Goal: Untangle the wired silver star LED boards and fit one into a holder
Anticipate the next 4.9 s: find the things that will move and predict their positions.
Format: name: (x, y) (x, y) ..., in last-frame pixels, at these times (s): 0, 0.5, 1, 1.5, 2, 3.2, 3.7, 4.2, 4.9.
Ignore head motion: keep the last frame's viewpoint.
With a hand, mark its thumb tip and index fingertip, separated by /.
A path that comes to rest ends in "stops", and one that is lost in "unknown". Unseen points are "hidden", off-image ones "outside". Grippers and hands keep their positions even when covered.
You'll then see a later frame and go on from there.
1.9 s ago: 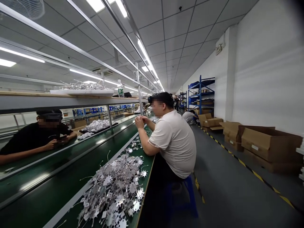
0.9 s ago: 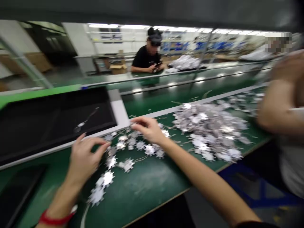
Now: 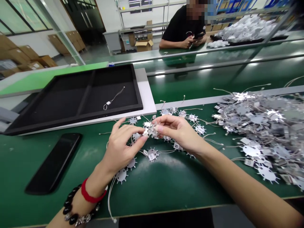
silver star LED board with wires: (152, 130) (152, 137) (157, 131) (162, 122) (162, 122) (159, 124) (160, 125) (160, 127) (165, 122)
left hand: (144, 136)/(145, 134) (146, 138)/(148, 143) (145, 135)/(143, 144) (145, 134)/(144, 144) (145, 134)/(144, 144) (149, 143)/(152, 147) (147, 140)/(151, 143) (147, 143)/(150, 148) (147, 147)/(149, 152)
right hand: (154, 128)/(152, 125) (151, 135)/(150, 132) (158, 127)/(154, 124) (162, 119)/(160, 117) (163, 119)/(161, 116) (159, 122)/(158, 119) (159, 123)/(158, 120) (158, 125)/(157, 122) (166, 120)/(163, 116)

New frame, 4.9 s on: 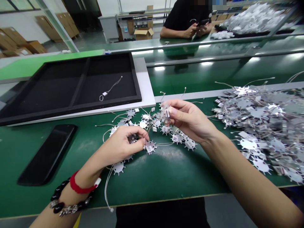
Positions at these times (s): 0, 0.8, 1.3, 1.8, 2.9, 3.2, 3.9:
silver star LED board with wires: (165, 113) (166, 112) (166, 112) (171, 106) (174, 102) stops
left hand: (145, 139)/(148, 144) (147, 133)/(149, 134) (145, 130)/(144, 130) (146, 129)/(144, 120) (141, 125)/(136, 111) (146, 127)/(140, 113) (136, 120)/(135, 114)
right hand: (167, 110)/(164, 106) (167, 110)/(163, 106) (167, 110)/(164, 106) (172, 103)/(169, 100) (175, 99)/(173, 96) stops

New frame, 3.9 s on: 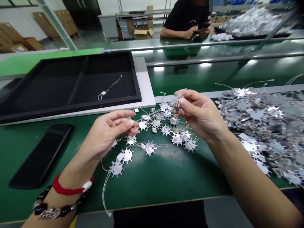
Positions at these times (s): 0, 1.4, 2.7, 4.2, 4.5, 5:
silver star LED board with wires: (176, 104) (151, 127) (147, 141) (150, 131) stops
left hand: (137, 121)/(135, 114) (143, 130)/(147, 130) (144, 135)/(142, 148) (148, 133)/(148, 139) (148, 134)/(150, 137) (146, 133)/(150, 134)
right hand: (177, 100)/(175, 97) (151, 125)/(149, 120) (151, 141)/(146, 133) (150, 128)/(147, 125) (150, 129)/(148, 125) (150, 134)/(149, 126)

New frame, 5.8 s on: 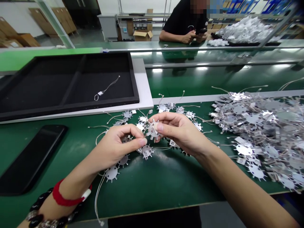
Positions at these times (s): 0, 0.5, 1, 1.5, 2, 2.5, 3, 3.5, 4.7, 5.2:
silver star LED board with wires: (152, 130) (155, 128) (158, 125) (163, 120) (163, 120) (168, 112) (168, 111) (167, 112) (170, 109) (171, 108)
left hand: (148, 140)/(142, 145) (149, 143)/(142, 145) (150, 143)/(143, 146) (149, 141)/(142, 144) (147, 140)/(141, 144) (135, 130)/(131, 134) (129, 126)/(126, 131) (129, 124)/(130, 124) stops
right hand: (152, 127)/(150, 123) (154, 125)/(151, 122) (158, 122)/(154, 118) (163, 117)/(160, 113) (162, 117)/(160, 113) (169, 109)/(165, 107) (169, 110)/(165, 107) (167, 110)/(164, 107) (170, 106)/(167, 104) (171, 106)/(167, 103)

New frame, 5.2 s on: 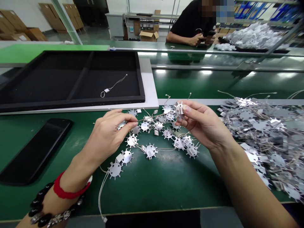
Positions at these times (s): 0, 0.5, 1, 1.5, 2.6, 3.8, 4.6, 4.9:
left hand: (135, 122)/(136, 124) (134, 121)/(136, 123) (134, 121)/(136, 122) (136, 122)/(138, 124) (135, 120)/(136, 124) (137, 121)/(136, 126) (136, 117)/(139, 120) (152, 142)/(145, 131)
right hand: (181, 107)/(176, 104) (180, 107)/(175, 104) (182, 107)/(178, 104) (183, 106)/(178, 104) (181, 107)/(179, 105) (180, 109)/(179, 107) (182, 106)/(180, 104) (184, 104)/(183, 102)

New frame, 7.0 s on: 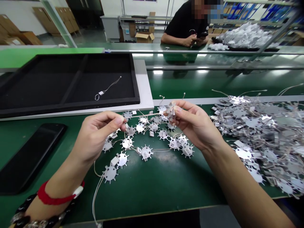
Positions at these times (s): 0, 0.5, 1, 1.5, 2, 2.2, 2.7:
left hand: (122, 118)/(125, 124) (122, 118)/(126, 123) (123, 117)/(127, 125) (123, 116)/(126, 125) (122, 114)/(125, 119) (121, 112)/(122, 118) (119, 110)/(117, 119)
right hand: (171, 108)/(170, 106) (172, 107)/(172, 105) (172, 107)/(173, 104) (174, 116)/(174, 111) (147, 154)/(144, 160) (141, 163)/(140, 162) (139, 157)/(137, 154)

